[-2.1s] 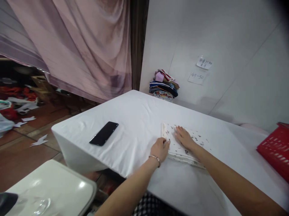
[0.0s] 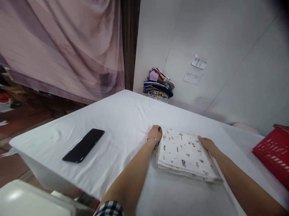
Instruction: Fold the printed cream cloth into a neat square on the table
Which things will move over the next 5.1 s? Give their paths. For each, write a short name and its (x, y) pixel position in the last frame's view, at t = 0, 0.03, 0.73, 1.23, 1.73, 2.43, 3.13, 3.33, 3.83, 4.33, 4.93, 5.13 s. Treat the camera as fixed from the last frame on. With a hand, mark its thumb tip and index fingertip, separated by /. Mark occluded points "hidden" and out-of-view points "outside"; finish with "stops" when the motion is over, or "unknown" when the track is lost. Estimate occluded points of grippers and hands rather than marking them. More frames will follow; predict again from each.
folded printed cream cloth: (184, 153) (184, 153) (183, 152) (181, 150) (179, 150) (179, 150) (179, 149) (179, 149) (179, 150) stops
left hand: (161, 130)/(160, 130) (161, 130)/(160, 130) (159, 129)/(161, 128) (159, 128)/(158, 127) (157, 127)/(157, 126) (158, 128)/(160, 127) (156, 126)/(156, 125) (156, 126)/(155, 124) (155, 126)/(153, 122) (157, 127)/(154, 122) (158, 128)/(154, 126) (155, 137)/(153, 136)
right hand: (199, 136)/(199, 141) (199, 136)/(199, 141) (196, 135)/(196, 138) (194, 132)/(197, 137) (195, 134)/(196, 139) (194, 135)/(194, 138) (187, 131)/(185, 128) (162, 138)/(161, 128) (157, 145)/(156, 134) (157, 173)/(153, 154) (159, 188)/(154, 167) (175, 209)/(166, 188)

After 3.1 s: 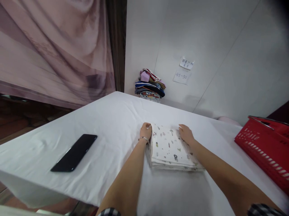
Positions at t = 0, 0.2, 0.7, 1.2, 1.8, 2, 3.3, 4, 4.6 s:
folded printed cream cloth: (173, 146) (173, 145) (173, 147) (175, 147) (176, 148) (175, 147) (177, 148) (176, 148) (179, 149)
left hand: (151, 126)/(150, 125) (150, 126)/(149, 124) (149, 126)/(147, 122) (151, 127)/(148, 122) (152, 128)/(148, 127) (150, 137)/(148, 136) (154, 155)/(151, 163) (155, 158)/(151, 166) (157, 157)/(151, 165)
right hand: (179, 128)/(178, 125) (157, 137)/(156, 127) (153, 144)/(151, 134) (154, 171)/(150, 153) (157, 184)/(151, 165) (173, 200)/(164, 183) (206, 157)/(204, 153) (206, 160)/(203, 155) (187, 169)/(182, 163)

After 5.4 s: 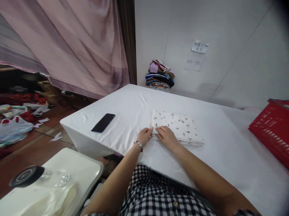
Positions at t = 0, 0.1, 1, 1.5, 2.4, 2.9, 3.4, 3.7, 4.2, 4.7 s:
folded printed cream cloth: (175, 127) (175, 127) (176, 127) (176, 127) (174, 126) (174, 126) (174, 127) (174, 126) (165, 124) (165, 125)
left hand: (153, 128)/(151, 135) (154, 132)/(152, 135) (152, 131)/(151, 138) (152, 133)/(151, 138) (157, 130)/(152, 130) (158, 128)/(153, 130) (157, 124)/(149, 123) (159, 125)/(151, 119) (148, 122)/(143, 120) (158, 122)/(157, 115)
right hand: (156, 133)/(155, 130) (157, 133)/(155, 131) (158, 136)/(155, 134) (161, 137)/(158, 135) (165, 139)/(162, 138) (166, 138)/(162, 136) (166, 138)/(162, 135) (164, 138)/(160, 136) (168, 140)/(163, 140) (176, 131)/(173, 127)

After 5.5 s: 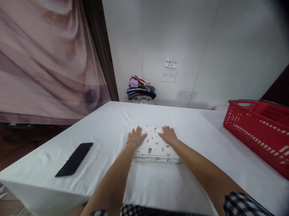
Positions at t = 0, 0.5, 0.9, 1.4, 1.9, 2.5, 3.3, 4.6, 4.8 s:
folded printed cream cloth: (154, 143) (154, 143) (154, 143) (154, 143) (154, 143) (157, 143) (158, 144) (159, 146) (161, 145)
left hand: (148, 133)/(143, 128) (147, 134)/(142, 129) (147, 134)/(142, 129) (147, 134)/(142, 129) (147, 134)/(142, 127) (148, 147)/(146, 141) (155, 161)/(155, 151) (143, 155)/(144, 159) (138, 153)/(139, 153)
right hand: (159, 133)/(162, 127) (160, 133)/(163, 128) (149, 132)/(152, 125) (151, 139)/(152, 131) (177, 150)/(179, 141) (176, 139)/(175, 144) (177, 144)/(175, 145) (178, 149)/(177, 144) (181, 147)/(180, 143)

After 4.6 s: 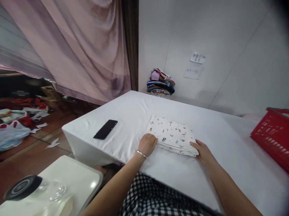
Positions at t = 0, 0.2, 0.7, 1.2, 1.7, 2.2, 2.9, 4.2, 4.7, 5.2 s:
folded printed cream cloth: (172, 135) (174, 135) (175, 135) (180, 134) (183, 132) (182, 131) (179, 130) (178, 131) (178, 128) (178, 128)
left hand: (157, 139)/(157, 142) (153, 136)/(153, 136) (152, 134)/(150, 133) (163, 142)/(161, 142) (158, 127)/(158, 123) (161, 125)/(162, 124) (159, 126)/(161, 123) (157, 126)/(162, 124) (169, 131)/(171, 126) (170, 134)/(173, 130)
right hand: (190, 143)/(189, 139) (194, 142)/(193, 139) (195, 141)/(193, 139) (197, 130)/(199, 125) (178, 131)/(176, 126) (169, 141)/(167, 133) (171, 157)/(168, 140) (175, 155)/(170, 144) (174, 154)/(169, 144) (176, 132)/(177, 123)

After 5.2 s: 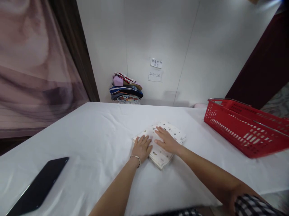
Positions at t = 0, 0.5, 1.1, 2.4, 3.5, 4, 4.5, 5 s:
folded printed cream cloth: (159, 143) (159, 143) (159, 143) (173, 146) (176, 155) (172, 151) (172, 150) (170, 149)
left hand: (151, 146)/(152, 140) (150, 146)/(152, 140) (150, 146)/(152, 140) (168, 173)/(167, 158) (151, 160)/(152, 155) (143, 148)/(144, 147) (144, 143)/(144, 143) (143, 144)/(144, 145)
right hand: (156, 142)/(154, 132) (155, 127)/(157, 122) (165, 127)/(166, 123) (181, 134)/(183, 133) (153, 158)/(149, 150) (158, 151)/(153, 142) (156, 151)/(153, 148) (155, 155)/(152, 150)

